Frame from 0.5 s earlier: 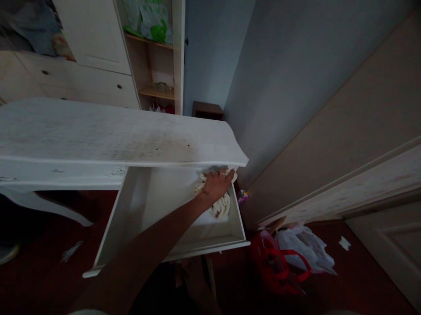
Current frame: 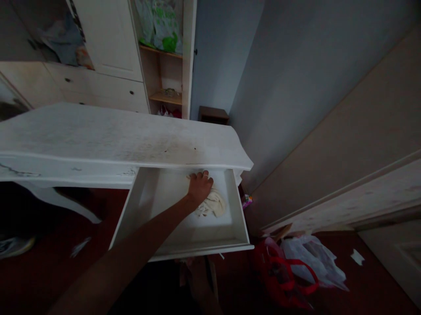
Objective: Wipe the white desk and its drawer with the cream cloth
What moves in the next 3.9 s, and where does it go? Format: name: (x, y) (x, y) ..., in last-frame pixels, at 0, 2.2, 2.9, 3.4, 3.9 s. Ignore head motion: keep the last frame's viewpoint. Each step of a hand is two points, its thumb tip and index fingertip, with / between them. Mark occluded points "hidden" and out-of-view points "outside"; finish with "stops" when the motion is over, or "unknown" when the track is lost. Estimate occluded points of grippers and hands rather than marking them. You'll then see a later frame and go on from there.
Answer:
cream cloth: (210, 199) (179, 184) (204, 197) (222, 205) (209, 220)
left hand: (208, 182)/(209, 182) (173, 177)/(159, 164) unknown

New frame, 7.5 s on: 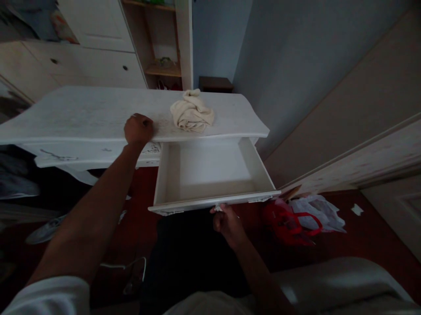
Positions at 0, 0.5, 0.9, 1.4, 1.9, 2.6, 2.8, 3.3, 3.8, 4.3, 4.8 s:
cream cloth: (192, 113) (192, 113) (192, 113) (192, 113) (192, 113) (191, 121) (193, 126) (187, 165) (183, 160) (187, 164) (218, 159)
white desk drawer: (212, 175) (208, 164) (207, 153) (207, 147) (204, 146) stops
right hand: (221, 203)/(212, 212) (215, 181)/(208, 190) (212, 157)/(208, 165) (210, 144)/(206, 149) (204, 144)/(202, 158) (178, 120)/(181, 108) (182, 120)/(182, 113) (188, 172)/(183, 170) (165, 164)/(161, 160) (175, 169)/(168, 166) (218, 164)/(212, 162)

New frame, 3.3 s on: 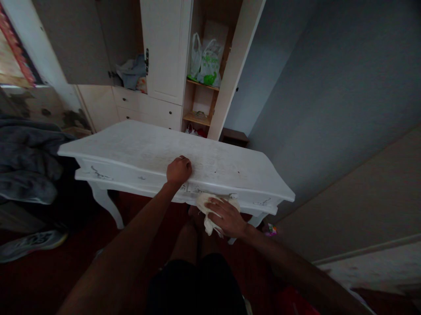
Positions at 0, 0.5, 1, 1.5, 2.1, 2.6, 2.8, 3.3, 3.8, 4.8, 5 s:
cream cloth: (210, 211) (205, 203) (207, 208) (237, 210) (265, 212) (240, 211) (219, 210) (190, 204) (226, 214) (263, 193) (273, 157)
right hand: (212, 221)/(208, 218) (188, 203)/(185, 199) (195, 212)/(190, 206) (239, 217)/(232, 212) (272, 212)/(273, 203) (246, 208)/(247, 201) (227, 207)/(227, 197) (193, 207)/(190, 197) (230, 218)/(227, 208) (273, 190)/(278, 185) (287, 151)/(295, 144)

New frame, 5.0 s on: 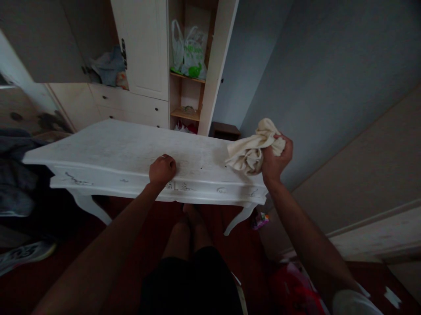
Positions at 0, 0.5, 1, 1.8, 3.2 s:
cream cloth: (254, 150) (223, 159) (231, 161) stops
left hand: (172, 162)/(173, 165) (172, 162)/(174, 164) (172, 162)/(173, 164) (172, 162)/(174, 164) (220, 188)/(224, 194)
right hand: (268, 142)/(275, 135) (226, 160)/(228, 151) (257, 159)/(254, 162) (263, 162)/(269, 174) (261, 165)/(268, 174)

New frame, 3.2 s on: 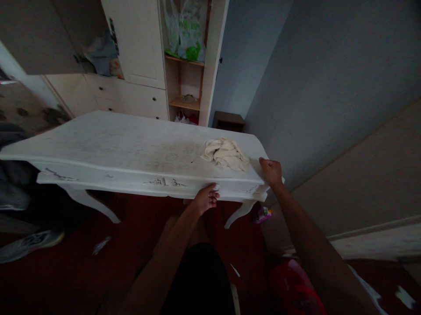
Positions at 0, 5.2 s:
white desk drawer: (214, 187) (212, 226)
left hand: (214, 184)/(218, 191) (214, 304)/(222, 278)

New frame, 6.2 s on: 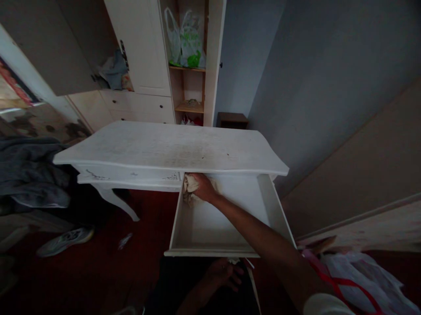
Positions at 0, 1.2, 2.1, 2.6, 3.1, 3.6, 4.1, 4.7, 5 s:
cream cloth: (194, 187) (186, 225) (214, 236) (200, 240) (206, 240) (217, 237) (256, 238) (222, 198) (218, 204)
white desk drawer: (228, 215) (236, 212) (235, 211) (236, 211) (237, 211) (237, 212) (236, 212) (236, 213) (235, 215)
right hand: (190, 189)/(185, 176) (184, 233)/(176, 224) (214, 241)/(203, 231) (189, 245)/(183, 241) (195, 250)/(192, 250) (212, 243)/(204, 245) (249, 242)/(241, 244) (223, 193)/(222, 181) (212, 200)/(214, 183)

